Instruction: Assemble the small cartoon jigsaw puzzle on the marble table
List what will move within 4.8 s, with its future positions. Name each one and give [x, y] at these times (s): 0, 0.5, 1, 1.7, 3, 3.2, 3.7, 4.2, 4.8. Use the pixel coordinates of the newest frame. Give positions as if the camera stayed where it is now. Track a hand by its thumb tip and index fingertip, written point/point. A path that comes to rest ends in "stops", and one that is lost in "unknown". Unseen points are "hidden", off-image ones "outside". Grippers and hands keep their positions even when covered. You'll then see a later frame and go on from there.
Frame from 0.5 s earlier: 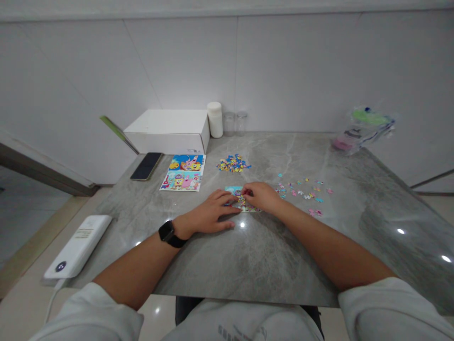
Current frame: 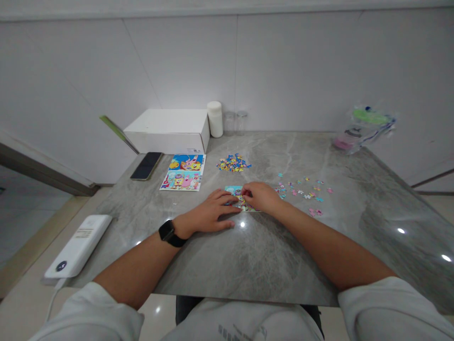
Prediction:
left hand: [235, 227]/[243, 213] [235, 226]/[244, 213] [234, 224]/[241, 213] [226, 202]/[230, 193] [228, 205]/[230, 194] [227, 205]/[231, 194] [227, 200]/[229, 193] stops
right hand: [245, 197]/[242, 197] [244, 197]/[242, 197] [243, 197]/[241, 198] [256, 176]/[253, 176] [263, 204]/[258, 193] [263, 204]/[258, 193] [268, 195]/[264, 188] [307, 173]/[303, 168] [291, 186]/[290, 186]

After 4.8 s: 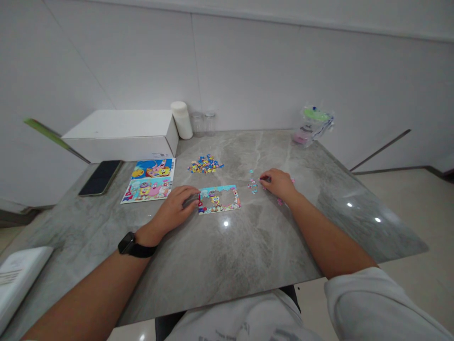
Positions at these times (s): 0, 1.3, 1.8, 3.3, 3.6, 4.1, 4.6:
small blue-purple puzzle piece: [260, 181] [254, 175] [250, 181] [214, 173] [214, 177] [214, 189] [214, 191]
left hand: [199, 201]/[200, 195] [199, 203]/[202, 197] [199, 204]/[203, 198] [206, 208]/[212, 199] [209, 202]/[213, 196] [211, 208]/[215, 202] [212, 210]/[216, 204]
right hand: [262, 181]/[261, 181] [255, 178]/[256, 177] [251, 181]/[253, 179] [217, 171]/[214, 174] [218, 177]/[215, 177] [218, 189]/[215, 190] [217, 191]/[215, 192]

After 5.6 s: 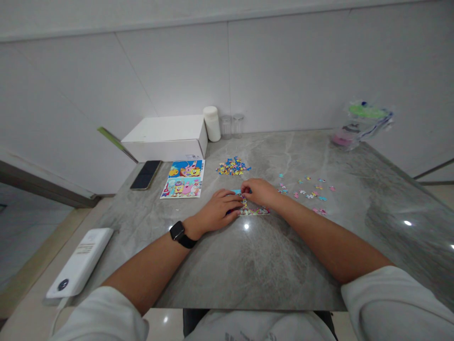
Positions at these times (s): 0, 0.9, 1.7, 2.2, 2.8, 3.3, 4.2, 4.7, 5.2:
left hand: [240, 213]/[247, 208] [241, 214]/[247, 208] [236, 203]/[240, 197] [235, 200]/[237, 194] [235, 201]/[237, 195] [234, 201]/[237, 195] [234, 201]/[237, 194] [233, 201]/[237, 194] [223, 190]/[229, 186]
right hand: [244, 194]/[242, 194] [246, 187]/[245, 188] [306, 164]/[305, 160] [321, 176]/[323, 161] [325, 175]/[331, 160] [334, 170]/[337, 161] [298, 190]/[287, 189] [294, 195]/[281, 195] [289, 201]/[284, 200]

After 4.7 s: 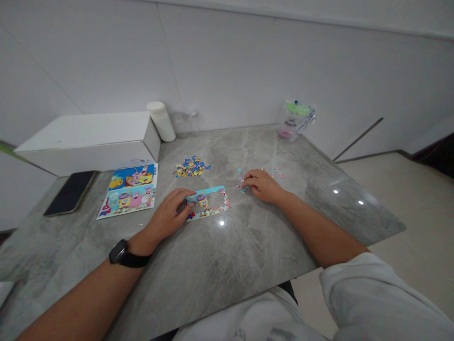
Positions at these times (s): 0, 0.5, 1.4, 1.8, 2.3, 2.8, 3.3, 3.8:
small turquoise puzzle piece: hidden [242, 190] [201, 181] [197, 195] [194, 200] [194, 198] [189, 196] [189, 199]
left hand: [192, 204]/[195, 196] [178, 194]/[185, 189] [186, 198]/[190, 194] [193, 200]/[193, 201] [194, 202]/[194, 204] [190, 198]/[190, 201] [189, 201]/[190, 199] [184, 205]/[186, 196]
right hand: [252, 187]/[241, 189] [247, 193]/[243, 193] [202, 185]/[204, 180] [200, 197]/[199, 194] [199, 202]/[196, 200] [199, 202]/[199, 201] [190, 196]/[192, 195] [195, 197]/[193, 196]

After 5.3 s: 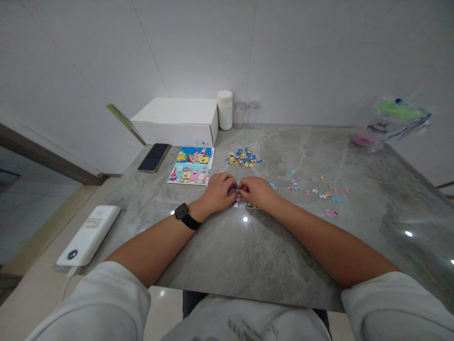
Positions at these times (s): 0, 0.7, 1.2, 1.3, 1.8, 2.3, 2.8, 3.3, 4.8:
small green-yellow puzzle piece: hidden hidden hidden hidden hidden hidden hidden [318, 177] [257, 174]
right hand: [241, 192]/[240, 191] [245, 186]/[243, 186] [241, 194]/[240, 192] [241, 195]/[239, 193] [260, 171]/[257, 172] [349, 167]/[344, 165] [328, 176]/[327, 176] [321, 180]/[319, 177] [255, 177]/[256, 172]

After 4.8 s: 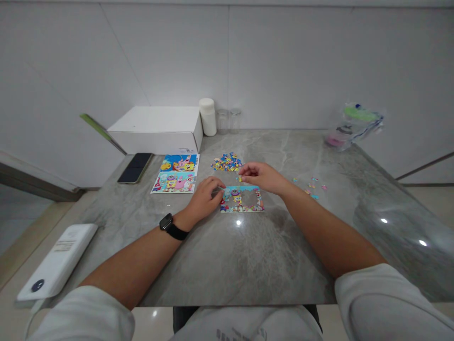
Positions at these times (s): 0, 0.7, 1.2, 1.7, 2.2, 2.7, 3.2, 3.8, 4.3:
small green-yellow puzzle piece: [240, 178] [229, 191] [233, 186] [231, 191] [232, 193] [232, 197] stops
left hand: [222, 191]/[225, 190] [226, 192]/[225, 195] [225, 194]/[225, 197] [228, 200]/[227, 203] stops
right hand: [239, 181]/[240, 176] [231, 192]/[230, 191] [236, 186]/[232, 187] [235, 189]/[233, 190] [235, 192]/[233, 193] [234, 200]/[233, 201] [235, 199]/[235, 202] [234, 196]/[230, 195] [234, 198]/[230, 196]

